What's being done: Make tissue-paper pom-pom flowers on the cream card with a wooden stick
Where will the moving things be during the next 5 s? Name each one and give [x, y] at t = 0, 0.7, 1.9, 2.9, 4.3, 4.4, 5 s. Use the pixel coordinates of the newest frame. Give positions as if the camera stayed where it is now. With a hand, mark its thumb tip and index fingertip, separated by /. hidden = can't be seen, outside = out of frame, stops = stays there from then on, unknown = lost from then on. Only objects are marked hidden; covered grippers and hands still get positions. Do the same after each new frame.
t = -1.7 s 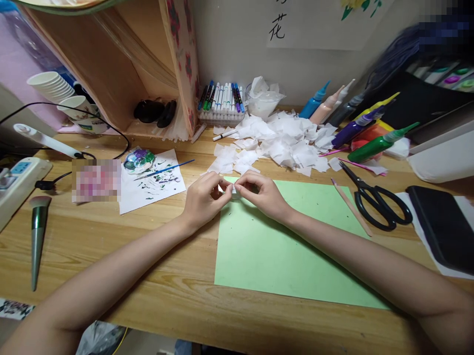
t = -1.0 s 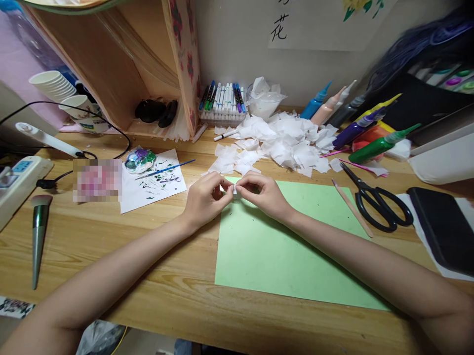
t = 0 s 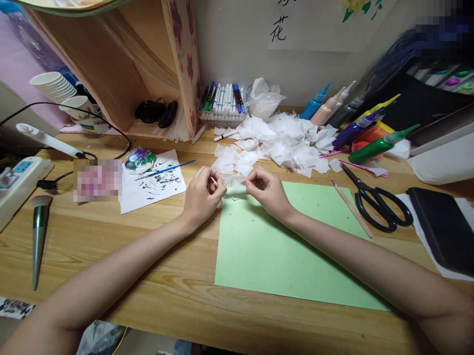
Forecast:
cream card with tissue flowers: [74, 4] [74, 4] [74, 4] [74, 4] outside outside [277, 217]
pile of white tissue squares: [274, 144] [274, 144] [281, 132] [273, 130] stops
left hand: [219, 181]/[219, 183] [212, 175]/[214, 168] [269, 145]/[273, 137] [246, 221]/[245, 184] [178, 179]/[183, 164] [164, 173]/[169, 162] [166, 172]/[197, 188]
right hand: [245, 184]/[250, 188] [244, 199]/[239, 200] [292, 150]/[287, 131] [285, 170]/[272, 176] outside outside [367, 213]/[342, 199]

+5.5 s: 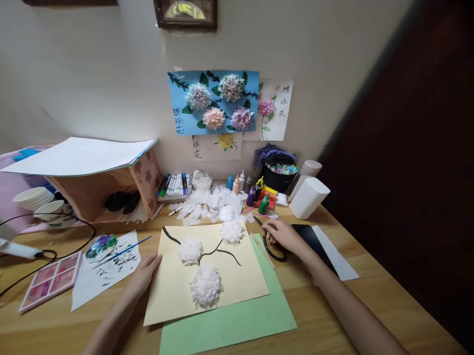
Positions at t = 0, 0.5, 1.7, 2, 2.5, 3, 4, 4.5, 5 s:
cream card with tissue flowers: [205, 268] [215, 247] stops
bag of orange clay: [267, 203] [269, 199] [261, 217] [258, 215] [259, 213] [260, 214] [257, 217] [251, 209] [253, 214]
left hand: [167, 253]/[168, 257] [162, 243]/[159, 245] [253, 207]/[250, 215] [248, 203]/[247, 216] [250, 205]/[251, 209] [249, 209]/[249, 211] [253, 209]/[248, 222] [254, 216]/[253, 221] [255, 220]/[251, 226]
right hand: [265, 225]/[263, 230] [271, 197]/[269, 195] [262, 212]/[255, 210] [260, 209]/[252, 207] [261, 208]/[253, 205] [261, 211]/[254, 207] [262, 210]/[250, 207] [256, 217]/[261, 227] [258, 221]/[267, 231]

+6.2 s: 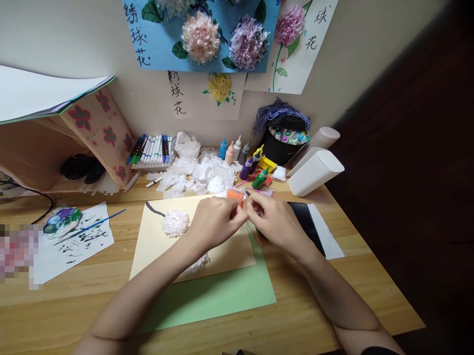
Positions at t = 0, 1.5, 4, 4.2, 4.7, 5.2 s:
bag of orange clay: [237, 197] [243, 210] [271, 186] [259, 190] [259, 194] [259, 194]
left hand: [240, 208]/[229, 224] [253, 216]/[252, 192] unknown
right hand: [248, 206]/[253, 213] [245, 214]/[241, 208] [300, 180]/[283, 178] [280, 189]/[275, 196] [244, 204]/[242, 191] [238, 213]/[225, 186]

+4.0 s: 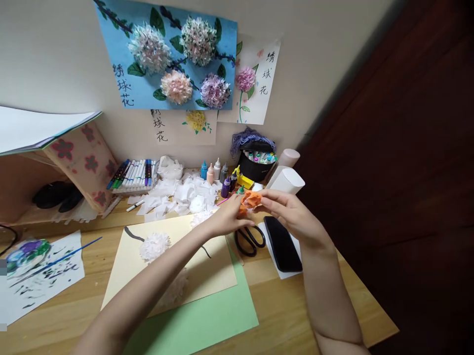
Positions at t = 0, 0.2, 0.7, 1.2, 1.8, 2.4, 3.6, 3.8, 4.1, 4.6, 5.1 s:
bag of orange clay: [249, 203] [239, 207] [240, 212] stops
small piece of orange clay: hidden hidden [211, 214] [208, 217] [205, 224] [214, 229] [218, 248] [219, 253] hidden hidden hidden
right hand: [257, 199]/[247, 197] [242, 207]/[242, 213] [213, 222]/[213, 211] [211, 232]/[198, 207] [209, 243]/[202, 211] [211, 237]/[204, 212] [200, 254]/[199, 204] [170, 325]/[158, 263] [197, 254]/[184, 220] [194, 266]/[181, 243] [208, 253]/[206, 258]

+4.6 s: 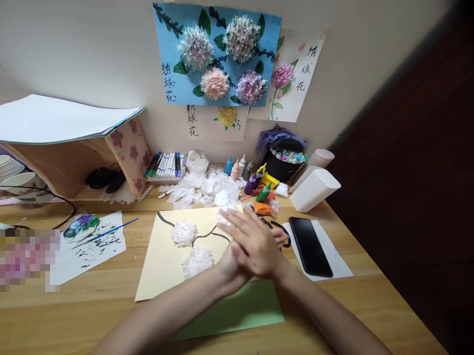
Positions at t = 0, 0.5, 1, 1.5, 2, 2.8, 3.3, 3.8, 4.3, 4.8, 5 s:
left hand: [257, 220]/[271, 210] [187, 245]/[192, 241] [169, 256]/[175, 262] [171, 257]/[172, 267] [172, 258]/[170, 269] [168, 255]/[167, 263] [168, 256]/[168, 265] [174, 255]/[172, 264] stops
right hand: [229, 250]/[216, 228] [236, 243]/[232, 248] [227, 252]/[217, 237] [235, 279]/[228, 240] [212, 277]/[200, 240] [230, 224]/[218, 211] [207, 235]/[205, 224] [232, 216]/[223, 216] [212, 255]/[207, 243] [207, 241]/[206, 229] [215, 240]/[211, 239]

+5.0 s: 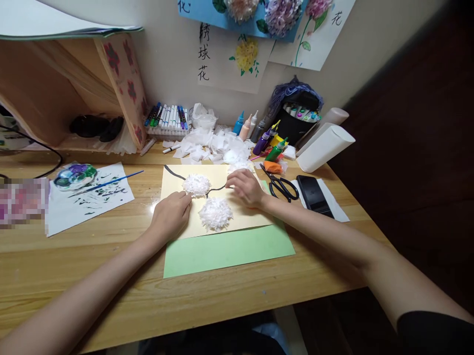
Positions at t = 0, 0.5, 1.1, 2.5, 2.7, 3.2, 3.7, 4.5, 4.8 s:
bag of orange clay: [273, 167] [273, 167] [273, 167] [273, 167] [273, 167] [273, 167] [273, 167] [276, 161] [281, 159]
left hand: [188, 201]/[186, 210] [189, 200]/[185, 211] [188, 200]/[184, 211] [259, 223]/[252, 206] [257, 224]/[252, 207] [254, 225]/[251, 207] [262, 222]/[257, 199] [281, 166]/[286, 158] [301, 163]/[291, 165]
right hand: [234, 184]/[225, 188] [259, 214]/[245, 202] [264, 209]/[252, 194] [268, 212]/[254, 205] [270, 212]/[256, 204] [272, 219]/[257, 211] [289, 174]/[282, 164] [291, 159]/[284, 159] [305, 155]/[302, 153]

